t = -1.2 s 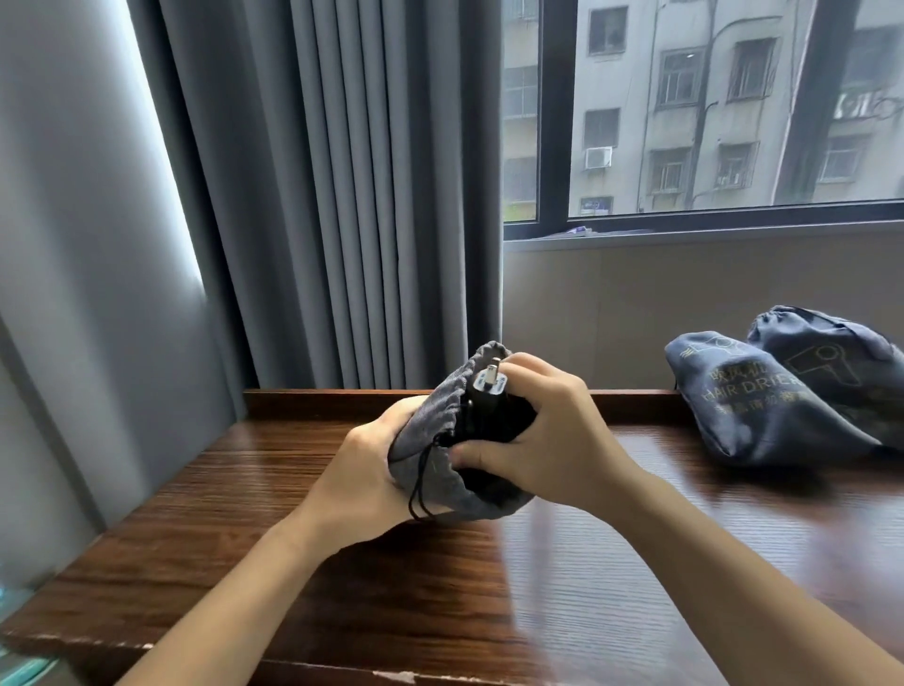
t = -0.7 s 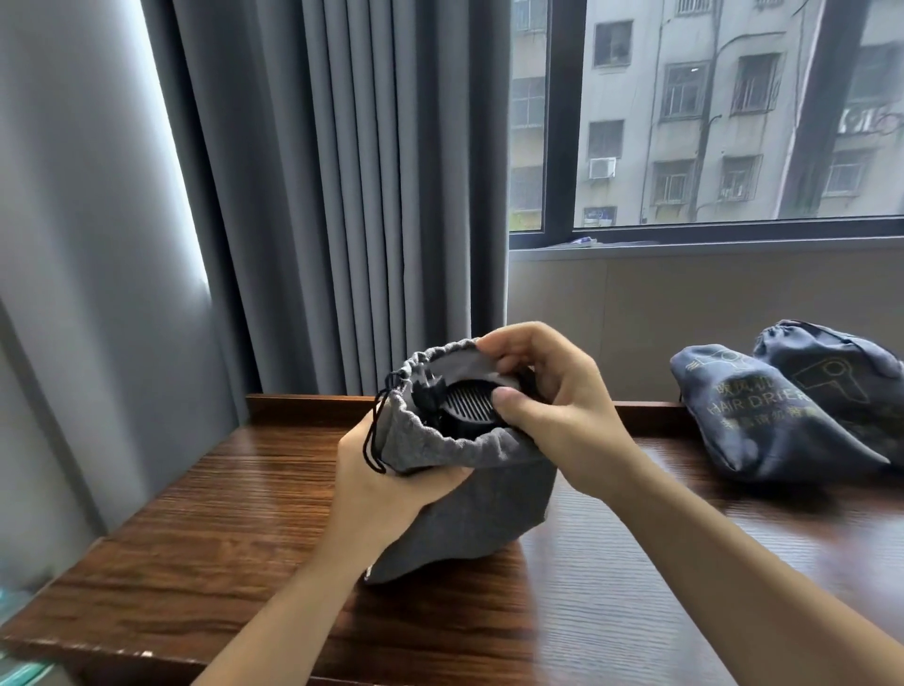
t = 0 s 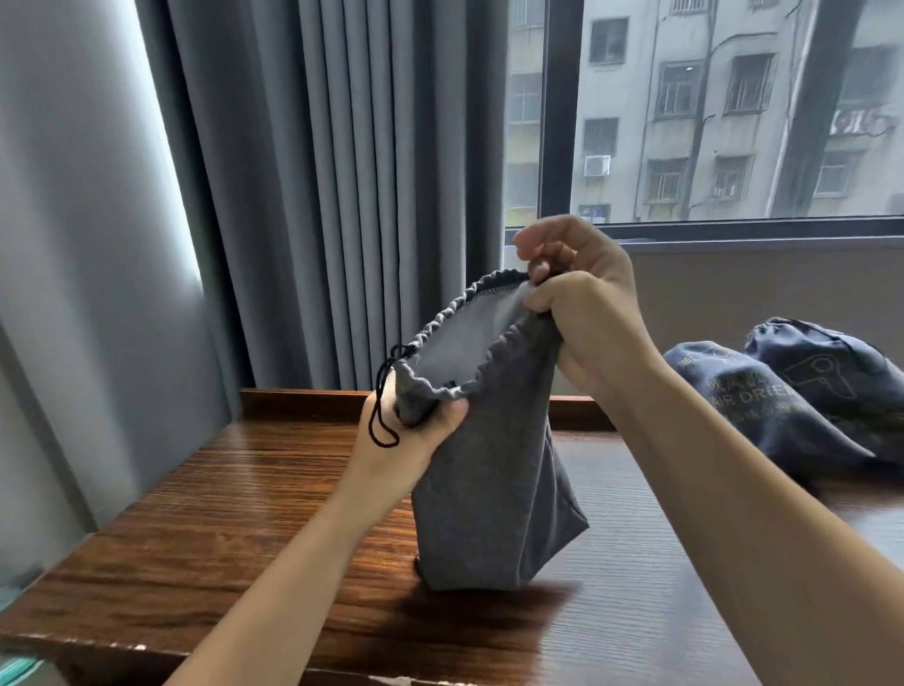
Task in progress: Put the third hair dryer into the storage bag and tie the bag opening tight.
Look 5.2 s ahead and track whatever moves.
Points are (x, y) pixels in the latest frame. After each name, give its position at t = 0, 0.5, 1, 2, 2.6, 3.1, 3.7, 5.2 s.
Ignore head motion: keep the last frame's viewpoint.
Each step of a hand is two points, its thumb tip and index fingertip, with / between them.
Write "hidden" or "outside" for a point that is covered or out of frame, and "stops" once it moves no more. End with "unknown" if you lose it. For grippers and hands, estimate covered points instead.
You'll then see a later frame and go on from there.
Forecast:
gray drawstring storage bag: (487, 460) (502, 446) (508, 435) (508, 461) (521, 474) stops
left hand: (465, 397)/(461, 376) (462, 289)/(463, 332) (452, 292)/(466, 315) (305, 298)/(337, 312) (506, 223)/(510, 257) (519, 305)/(519, 305) (558, 363)/(556, 370) (398, 341)/(402, 339)
right hand: (536, 315)/(520, 251) (560, 318)/(545, 274) (586, 327)/(583, 330) (720, 322)/(743, 294) (534, 304)/(516, 283) (525, 254)/(498, 302) (533, 264)/(513, 304) (685, 305)/(662, 336)

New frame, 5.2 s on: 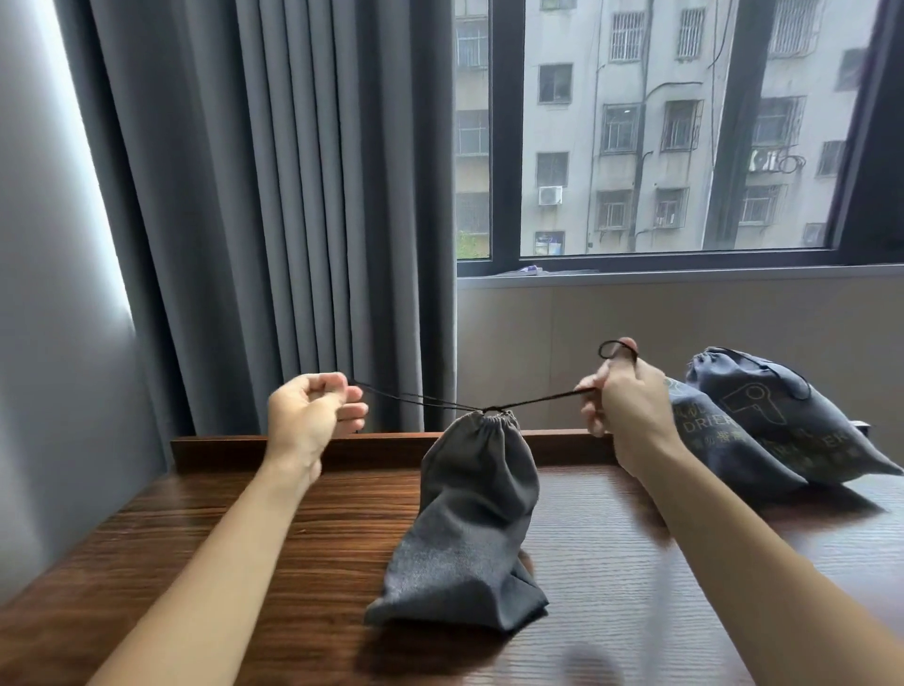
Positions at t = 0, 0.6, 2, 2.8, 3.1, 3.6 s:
gray drawstring storage bag: (466, 528) (467, 536) (597, 451) (585, 421) stops
left hand: (340, 387)/(344, 384) (315, 409)/(322, 415) (608, 486)/(609, 492) (618, 442)/(589, 445) (622, 437)/(592, 439) (587, 483)/(540, 428)
right hand: (625, 345)/(604, 376) (621, 400)/(604, 426) (641, 433)/(609, 440) (599, 427)/(610, 394) (605, 425)/(612, 399) (593, 477)/(592, 433)

